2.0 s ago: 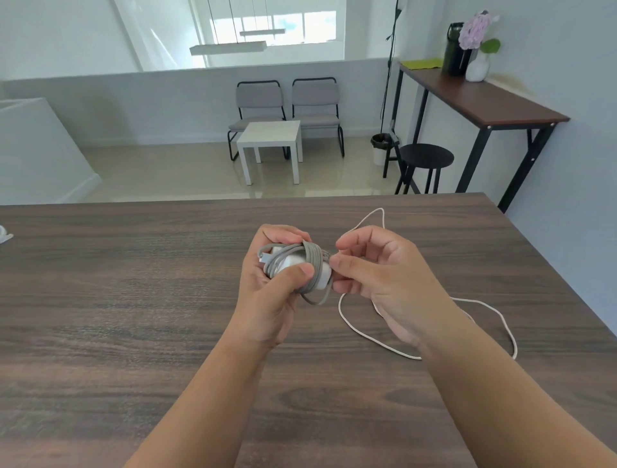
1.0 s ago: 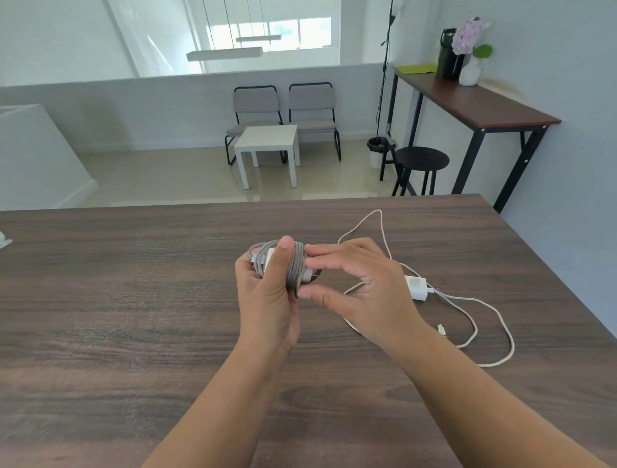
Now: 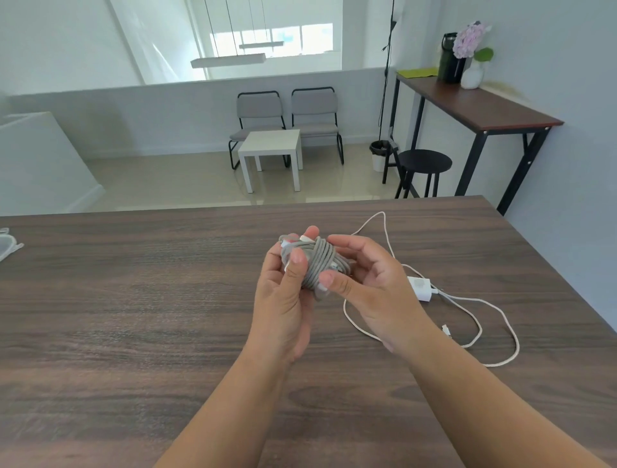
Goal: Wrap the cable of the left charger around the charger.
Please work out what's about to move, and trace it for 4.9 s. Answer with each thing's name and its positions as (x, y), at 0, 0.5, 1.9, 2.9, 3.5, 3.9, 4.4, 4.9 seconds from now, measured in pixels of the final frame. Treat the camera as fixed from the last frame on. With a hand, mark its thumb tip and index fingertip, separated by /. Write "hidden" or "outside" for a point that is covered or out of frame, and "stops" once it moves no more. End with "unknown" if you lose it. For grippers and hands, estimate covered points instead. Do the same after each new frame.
white charger with grey cable: (315, 262) (330, 260) (332, 270) (335, 275) (334, 273) (334, 270) (342, 271) (343, 287)
left hand: (309, 248)/(306, 237) (340, 274)/(319, 247) (355, 298)/(334, 240) (361, 301)/(334, 249) (357, 296)/(333, 243) (356, 294)/(333, 243) (364, 293)/(344, 242) (359, 314)/(349, 261)
right hand: (317, 281)/(327, 244) (349, 274)/(364, 255) (365, 276)/(358, 253) (357, 286)/(359, 272) (358, 277)/(362, 273) (364, 282)/(361, 271) (365, 279)/(367, 272) (361, 284)/(357, 244)

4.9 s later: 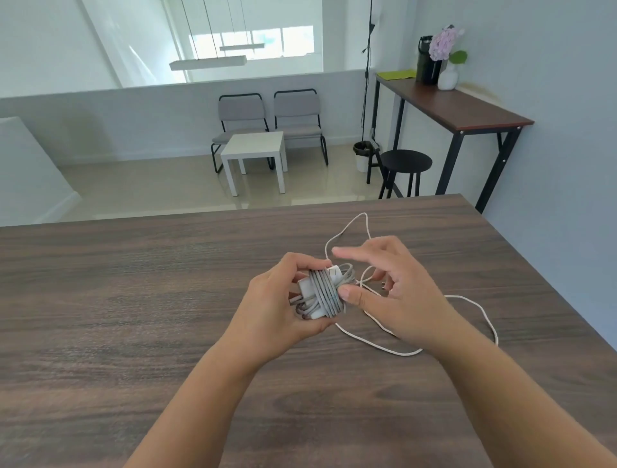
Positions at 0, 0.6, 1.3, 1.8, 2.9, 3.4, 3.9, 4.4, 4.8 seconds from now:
white charger with grey cable: (323, 291) (328, 307) (329, 302) (320, 312) (317, 320) (307, 296) (315, 295) (312, 296) (284, 326)
left hand: (340, 318)/(327, 266) (339, 334)/(322, 285) (349, 323)/(332, 281) (335, 319)/(325, 291) (332, 329)/(324, 295) (316, 293)/(304, 277) (339, 324)/(311, 266) (326, 312)/(311, 270) (284, 312)/(282, 311)
right hand: (340, 288)/(335, 248) (339, 291)/(329, 282) (344, 283)/(334, 278) (335, 302)/(331, 296) (335, 297)/(333, 299) (312, 325)/(305, 265) (327, 303)/(321, 262) (324, 295)/(317, 268) (289, 343)/(290, 302)

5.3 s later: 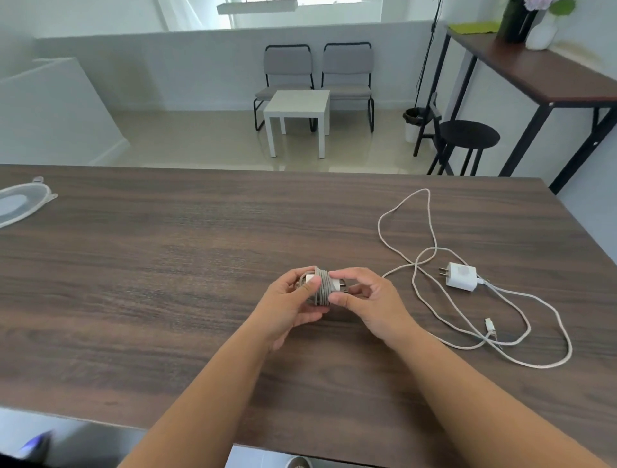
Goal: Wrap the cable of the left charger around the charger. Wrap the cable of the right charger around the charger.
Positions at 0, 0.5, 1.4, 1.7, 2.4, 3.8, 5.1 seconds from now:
white charger with grey cable: (321, 287) (321, 284) (319, 265) (334, 271) stops
white charger with white cable: (462, 277) (462, 277) (462, 277) (462, 277) (461, 278) (442, 229) (428, 276)
left hand: (318, 276)/(320, 270) (316, 263)/(316, 284) (305, 253)/(307, 262) (298, 251)/(293, 258) (455, 285)/(459, 265) (468, 245)/(468, 208) (435, 284)/(442, 253)
right hand: (326, 297)/(329, 274) (329, 285)/(333, 259) (341, 262)/(334, 260) (370, 259)/(361, 253) (499, 287)/(484, 278) (470, 210)/(462, 206) (453, 262)/(460, 251)

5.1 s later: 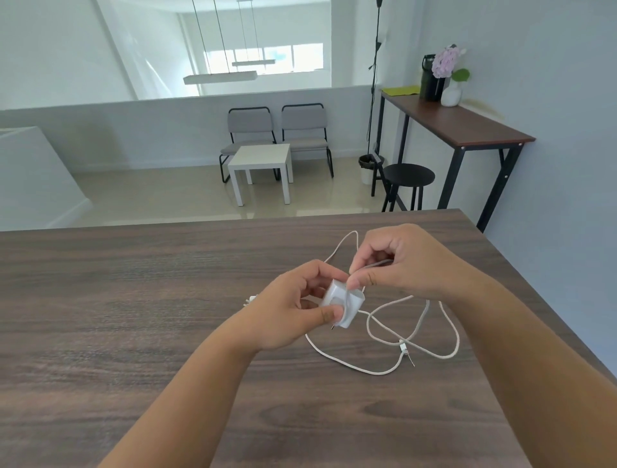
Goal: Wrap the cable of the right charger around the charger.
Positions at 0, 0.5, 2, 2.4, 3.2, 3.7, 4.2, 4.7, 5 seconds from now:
white charger with white cable: (343, 303) (346, 302) (344, 285) (311, 233) (325, 221) (310, 227) (337, 268) (315, 241) (312, 246)
left hand: (341, 308)/(345, 280) (341, 314)/(349, 280) (334, 294)/(342, 256) (312, 245)/(306, 203) (323, 229)/(317, 202) (307, 236)/(302, 207) (329, 273)/(335, 234) (313, 253)/(308, 225) (309, 256)/(303, 228)
right hand: (346, 286)/(352, 276) (361, 274)/(348, 275) (356, 264)/(342, 252) (366, 292)/(352, 283) (320, 246)/(319, 204) (332, 247)/(337, 258) (344, 239)/(351, 247) (321, 277)/(311, 284) (322, 274)/(328, 282)

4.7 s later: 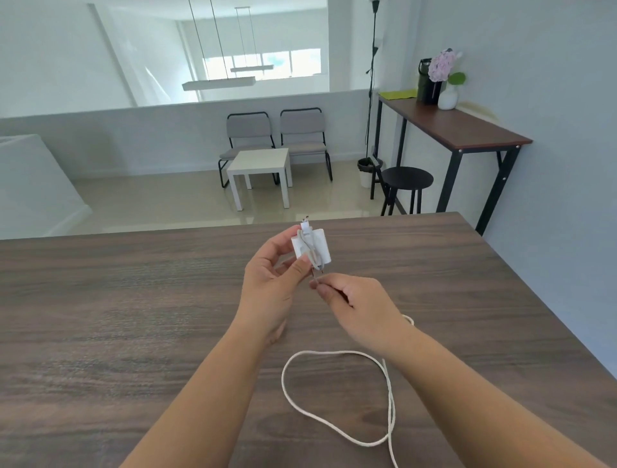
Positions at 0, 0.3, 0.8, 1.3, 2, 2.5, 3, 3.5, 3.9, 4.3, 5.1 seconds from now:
white charger with white cable: (311, 248) (308, 253) (325, 291) (316, 258) (271, 231) (262, 211) (286, 250) (313, 263) (324, 263) (322, 251) (307, 247)
left hand: (310, 260)/(304, 231) (306, 263)/(299, 234) (317, 295)/(328, 260) (316, 271)/(318, 235) (274, 242)/(275, 224) (264, 222)/(265, 203) (285, 262)/(290, 242) (314, 274)/(322, 258) (321, 274)/(331, 258) (324, 256)/(332, 249) (307, 258)/(319, 244)
right hand: (318, 285)/(309, 291) (319, 281)/(326, 289) (340, 276)/(345, 276) (326, 273)/(309, 261) (353, 281)/(355, 295) (347, 291)/(351, 265) (358, 287)/(351, 288) (336, 312)/(336, 310) (355, 304)/(342, 307) (355, 285)/(365, 281) (403, 257)/(417, 271)

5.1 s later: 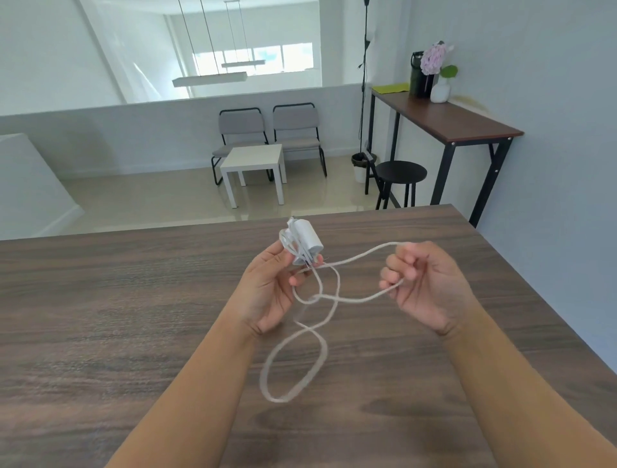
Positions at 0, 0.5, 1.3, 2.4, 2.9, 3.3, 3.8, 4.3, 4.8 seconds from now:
white charger with white cable: (302, 240) (276, 249) (305, 249) (294, 250) (284, 253) (309, 255) (286, 248) (283, 234) (285, 241)
left hand: (302, 251)/(314, 237) (273, 258)/(284, 247) (305, 259)/(313, 247) (293, 257)/(302, 247) (283, 259)/(291, 247) (307, 262)/(314, 250) (287, 255)/(291, 244) (283, 243)/(288, 228) (285, 252)/(290, 234)
right hand: (398, 248)/(411, 262) (455, 257)/(453, 255) (309, 309)/(310, 287) (309, 302)/(304, 276) (345, 268)/(341, 272) (364, 266)/(359, 266) (384, 260)/(371, 251) (372, 275)/(366, 289) (314, 281)/(306, 290)

